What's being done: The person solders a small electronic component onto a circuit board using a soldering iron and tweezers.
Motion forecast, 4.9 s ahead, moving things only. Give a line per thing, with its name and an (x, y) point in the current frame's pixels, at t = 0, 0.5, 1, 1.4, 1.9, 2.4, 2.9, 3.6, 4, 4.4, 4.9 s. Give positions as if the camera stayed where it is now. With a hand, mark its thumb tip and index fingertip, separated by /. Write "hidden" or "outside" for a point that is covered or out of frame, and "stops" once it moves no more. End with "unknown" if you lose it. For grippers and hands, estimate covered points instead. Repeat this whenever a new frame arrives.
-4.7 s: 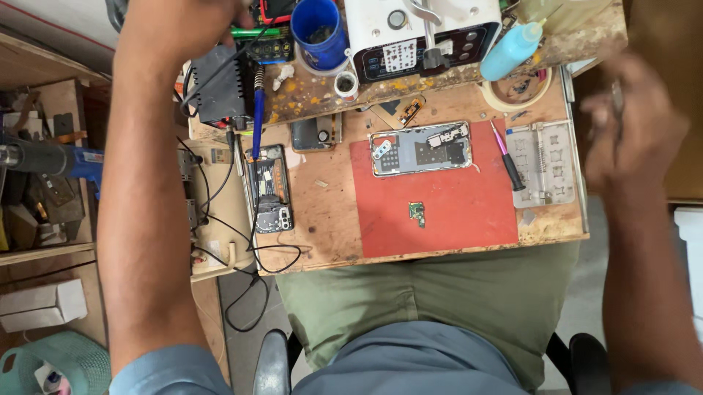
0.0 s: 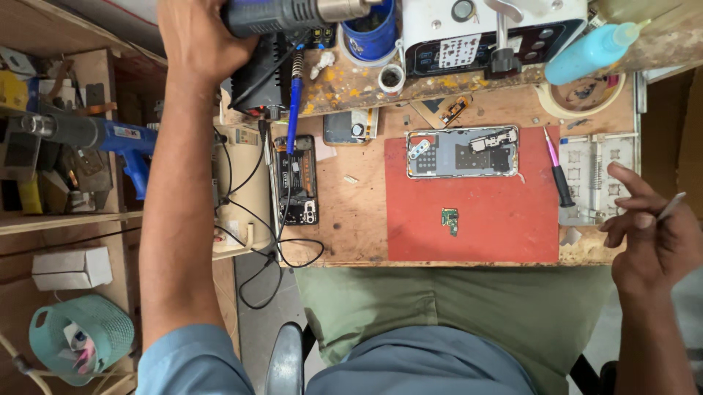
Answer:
black hot air gun: (280, 13) (253, 15) (258, 26) (233, 9) (231, 6) (227, 5) (243, 9) (225, 25) (299, 223) (395, 254) (406, 236)
metal tweezers: (668, 208) (658, 209) (659, 209) (661, 211) (657, 212) (651, 211) (653, 209) (670, 229) (577, 240) (475, 252) (442, 233)
left hand: (244, 27)/(235, 4) (231, 33)/(229, 12) (231, 29)/(224, 3) (225, 27)/outside (225, 27)/outside (223, 24)/outside (231, 24)/outside (186, 39)/(190, 6) (277, 213)/(285, 201) (353, 249)/(358, 252) (389, 230)/(387, 223)
right hand: (646, 210)/(626, 209) (631, 208)/(617, 208) (633, 210)/(621, 209) (629, 213)/(621, 209) (633, 212)/(621, 210) (629, 210)/(615, 208) (630, 208)/(618, 208) (646, 222)/(636, 231) (633, 252)/(622, 251) (471, 249)/(458, 226) (434, 259)/(432, 219)

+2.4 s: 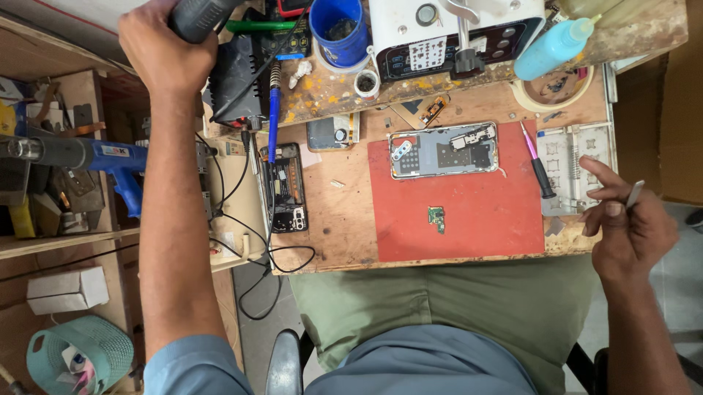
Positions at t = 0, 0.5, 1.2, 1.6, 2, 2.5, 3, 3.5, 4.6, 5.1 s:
black hot air gun: (202, 14) (219, 17) (200, 34) (283, 228) (380, 254) (392, 235) (417, 208) (360, 228) (301, 246) (295, 250)
metal tweezers: (634, 196) (636, 194) (655, 213) (563, 229) (462, 247) (429, 230) (452, 215) (513, 216) (592, 168) (620, 167)
metal circuit board holder: (573, 168) (573, 168) (573, 168) (573, 168) (573, 168) (573, 168) (573, 168) (573, 168) (563, 170) (606, 164)
left hand: (200, 34)/outside (207, 33)/(203, 2) (161, 50)/(162, 17) (260, 219)/(266, 207) (338, 251)/(343, 254) (373, 230)/(370, 223) (366, 362)/(365, 341) (346, 255)/(352, 198) (279, 284)/(295, 224) (281, 285)/(291, 223)
right hand: (611, 197)/(599, 195) (613, 194)/(603, 195) (630, 207)/(622, 217) (618, 238)/(608, 237) (458, 244)/(444, 222) (423, 256)/(418, 216) (431, 235)/(438, 203) (447, 237)/(440, 206) (580, 179)/(593, 173) (632, 194)/(632, 180)

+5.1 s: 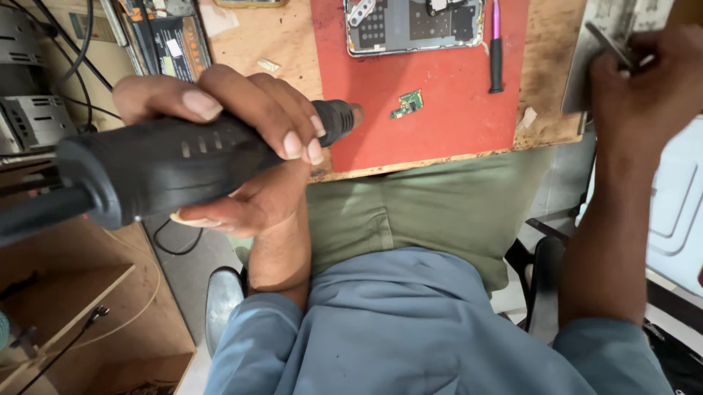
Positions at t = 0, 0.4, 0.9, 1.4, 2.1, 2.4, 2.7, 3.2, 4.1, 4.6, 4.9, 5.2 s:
black hot air gun: (214, 154) (246, 148) (245, 148) (244, 156) (279, 154) (306, 172) (327, 182) (360, 184) (355, 187) (345, 188) stops
metal tweezers: (611, 46) (442, 130) (443, 122) (427, 101) (591, 142) (519, 135) (499, 138) (473, 138) (470, 145) stops
metal circuit board holder: (604, 38) (446, 94) (450, 84) (432, 63) (421, 69) stops
left hand: (196, 219)/(198, 105) (232, 204)/(231, 101) (229, 210)/(229, 100) (221, 222)/(223, 106) (240, 207)/(258, 128) (288, 203)/(265, 152) (332, 204)/(298, 176) (380, 216)/(337, 190) (374, 203)/(330, 180) (361, 203)/(321, 182) stops
right hand: (616, 79)/(622, 61) (449, 113)/(460, 105) (458, 105)/(464, 90) (439, 78)/(440, 64) (571, 140)/(508, 121) (506, 140)/(476, 126) (468, 128)/(463, 122) (448, 140)/(459, 125) (448, 140)/(459, 133) stops

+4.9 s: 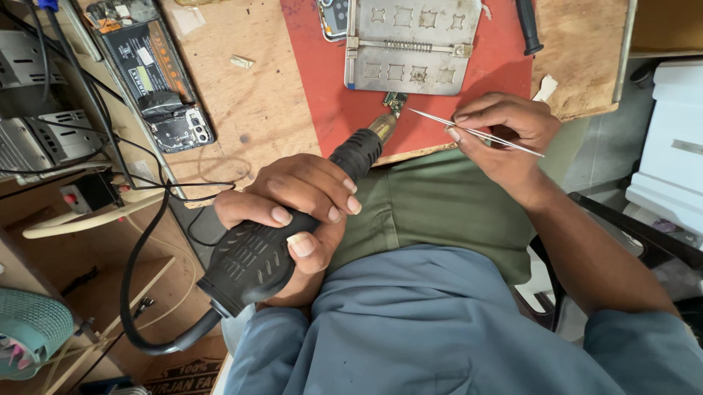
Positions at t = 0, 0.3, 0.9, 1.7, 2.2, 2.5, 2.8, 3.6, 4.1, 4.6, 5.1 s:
black hot air gun: (299, 214) (297, 210) (291, 207) (293, 203) (298, 204) (299, 205) (299, 206) (287, 224) (287, 213) (292, 209) (296, 205)
metal tweezers: (475, 132) (470, 134) (468, 134) (468, 135) (465, 149) (455, 147) (456, 146) (456, 147) (457, 137) (454, 98) (457, 90)
left hand: (315, 233)/(273, 209) (313, 236)/(272, 208) (291, 254)/(262, 205) (293, 234)/(261, 199) (303, 235)/(269, 200) (303, 236)/(269, 201) (303, 238)/(269, 201) (298, 233)/(267, 210) (291, 207)/(269, 193) (295, 196)/(270, 186) (301, 193)/(275, 185)
right hand: (451, 128)/(464, 121) (446, 130)/(457, 122) (445, 131)/(455, 121) (446, 129)/(460, 123) (444, 137)/(460, 137) (435, 139)/(449, 136) (435, 139)/(450, 135) (439, 143)/(447, 130) (439, 128)/(446, 122) (441, 93)/(445, 88) (442, 78)/(445, 70)

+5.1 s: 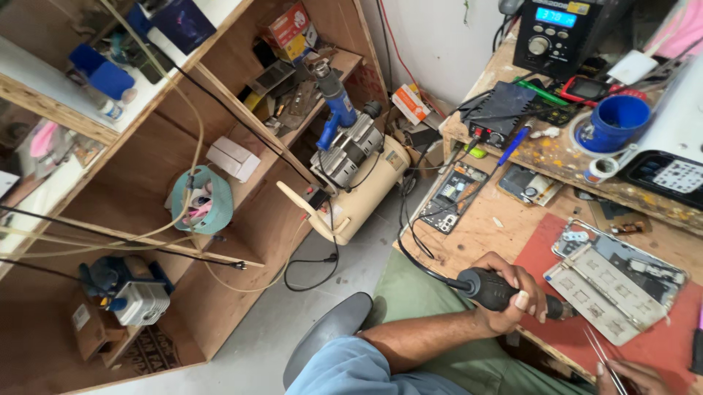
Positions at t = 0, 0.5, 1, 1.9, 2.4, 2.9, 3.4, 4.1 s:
metal tweezers: (604, 360) (619, 382) (607, 375) (602, 373) stops
left hand: (524, 293)/(509, 278) (526, 306)/(508, 286) (533, 306)/(515, 286) stops
right hand: (597, 342)/(603, 340) (607, 375)/(623, 374) (594, 365)/(607, 364) stops

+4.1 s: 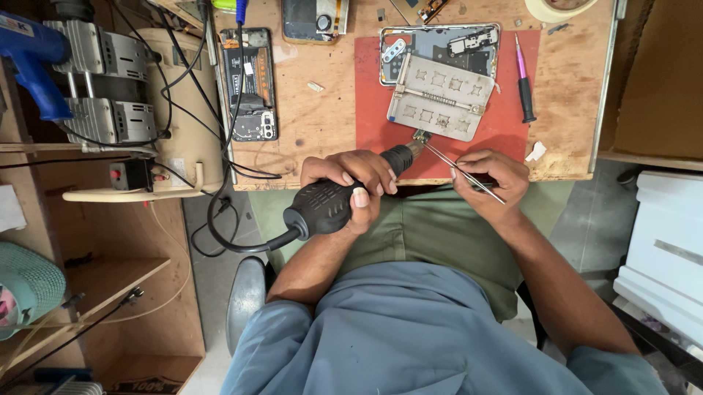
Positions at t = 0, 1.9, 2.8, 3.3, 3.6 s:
right hand: (454, 167)/(465, 166) outside (453, 162)/(463, 158) (455, 164)/(463, 158) (450, 165)/(456, 159)

